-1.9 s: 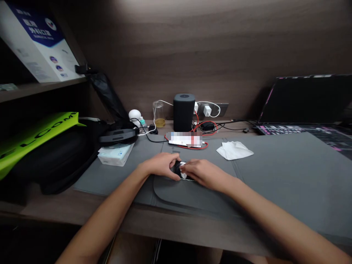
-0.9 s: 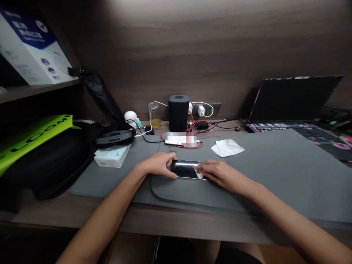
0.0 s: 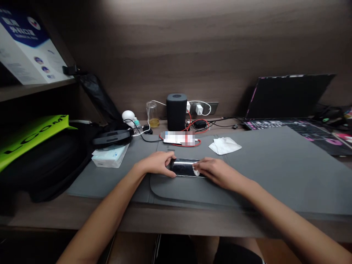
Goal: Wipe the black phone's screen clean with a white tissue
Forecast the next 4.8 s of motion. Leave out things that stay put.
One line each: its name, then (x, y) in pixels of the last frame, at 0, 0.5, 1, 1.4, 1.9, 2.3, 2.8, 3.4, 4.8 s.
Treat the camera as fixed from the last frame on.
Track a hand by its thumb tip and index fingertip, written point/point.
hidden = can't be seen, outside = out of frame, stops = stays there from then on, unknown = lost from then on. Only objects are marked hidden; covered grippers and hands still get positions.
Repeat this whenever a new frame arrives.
crumpled white tissue: (196, 171) (202, 172) (184, 171) (193, 172) (192, 172) (196, 173) (201, 168) (193, 168) (201, 168)
right hand: (198, 169)/(194, 172) (205, 172)/(199, 174) (188, 170)/(183, 172) (195, 172)/(191, 175) (194, 172)/(189, 172) (198, 171)/(192, 174) (199, 166)/(196, 169) (195, 166)/(191, 169) (199, 166)/(201, 170)

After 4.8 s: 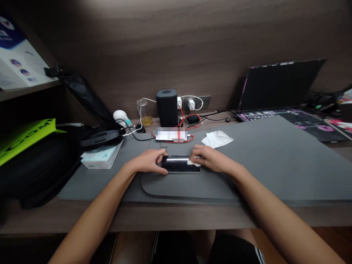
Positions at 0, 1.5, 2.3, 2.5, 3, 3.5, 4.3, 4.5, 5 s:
crumpled white tissue: (193, 162) (170, 160) (177, 167) (174, 166) (181, 167) (189, 167) (196, 168) (189, 167) (186, 167)
right hand: (191, 160)/(193, 164) (173, 180)/(166, 163) (177, 174)/(172, 170) (177, 176)/(172, 171) (181, 170)/(179, 170) (183, 167)/(188, 171) (190, 163)/(195, 169) (190, 164)/(192, 169) (188, 164)/(189, 170)

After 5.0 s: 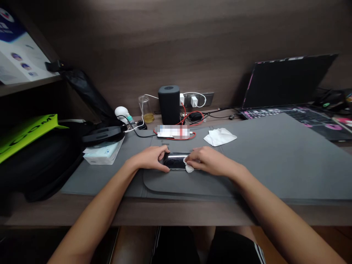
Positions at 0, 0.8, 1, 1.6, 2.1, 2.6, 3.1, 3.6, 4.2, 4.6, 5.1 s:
crumpled white tissue: (188, 165) (182, 163) (189, 163) (193, 165) (175, 164) (177, 164) (179, 165) (185, 164) (190, 166) (185, 166) (176, 160)
right hand: (190, 162)/(191, 168) (184, 163)/(181, 165) (186, 161)/(187, 168) (187, 160)/(192, 169) (175, 174)/(168, 167) (174, 172)/(171, 167) (180, 168)/(179, 169) (185, 161)/(183, 166) (192, 162)/(192, 169) (186, 161)/(184, 168) (179, 175)/(172, 161)

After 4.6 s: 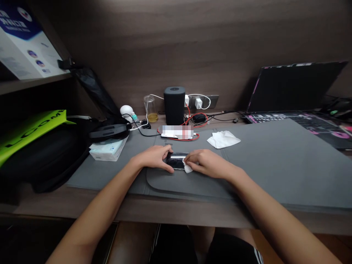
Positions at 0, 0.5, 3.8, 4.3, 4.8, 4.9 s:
crumpled white tissue: (187, 166) (179, 160) stops
right hand: (189, 162)/(186, 168) (182, 175)/(175, 162) unknown

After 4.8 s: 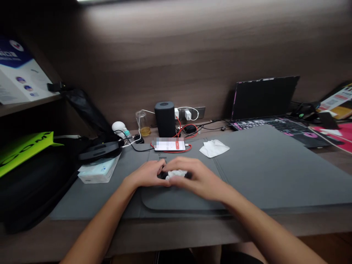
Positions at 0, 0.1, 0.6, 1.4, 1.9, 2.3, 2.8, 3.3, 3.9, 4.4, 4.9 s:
crumpled white tissue: (176, 175) (174, 175) (170, 175) (186, 174) (192, 172) (177, 175) (188, 179) (189, 170) (188, 173) stops
right hand: (173, 184)/(163, 176) (170, 170)/(168, 170) (173, 175)/(173, 177) (187, 174)/(184, 176) (194, 172)/(192, 176) (181, 174)/(178, 176) (189, 179)/(187, 182) (192, 173)/(191, 175) (191, 174)/(189, 176) (190, 173)/(189, 175) (188, 174)/(186, 176)

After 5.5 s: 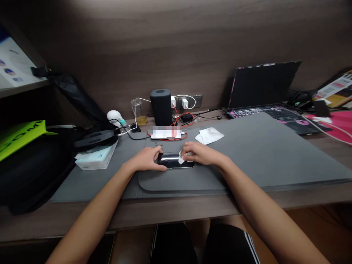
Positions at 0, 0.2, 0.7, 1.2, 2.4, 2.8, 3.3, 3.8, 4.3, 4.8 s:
crumpled white tissue: (181, 158) (181, 157) (183, 163) (181, 157) (173, 157) (173, 157) (178, 161) (173, 161) stops
right hand: (183, 159)/(182, 160) (183, 159)/(183, 160) (183, 160)/(183, 161) (183, 157)/(183, 158) (176, 157)/(178, 159) (175, 157)/(177, 159) (178, 159)/(178, 163) (173, 159)/(174, 162) stops

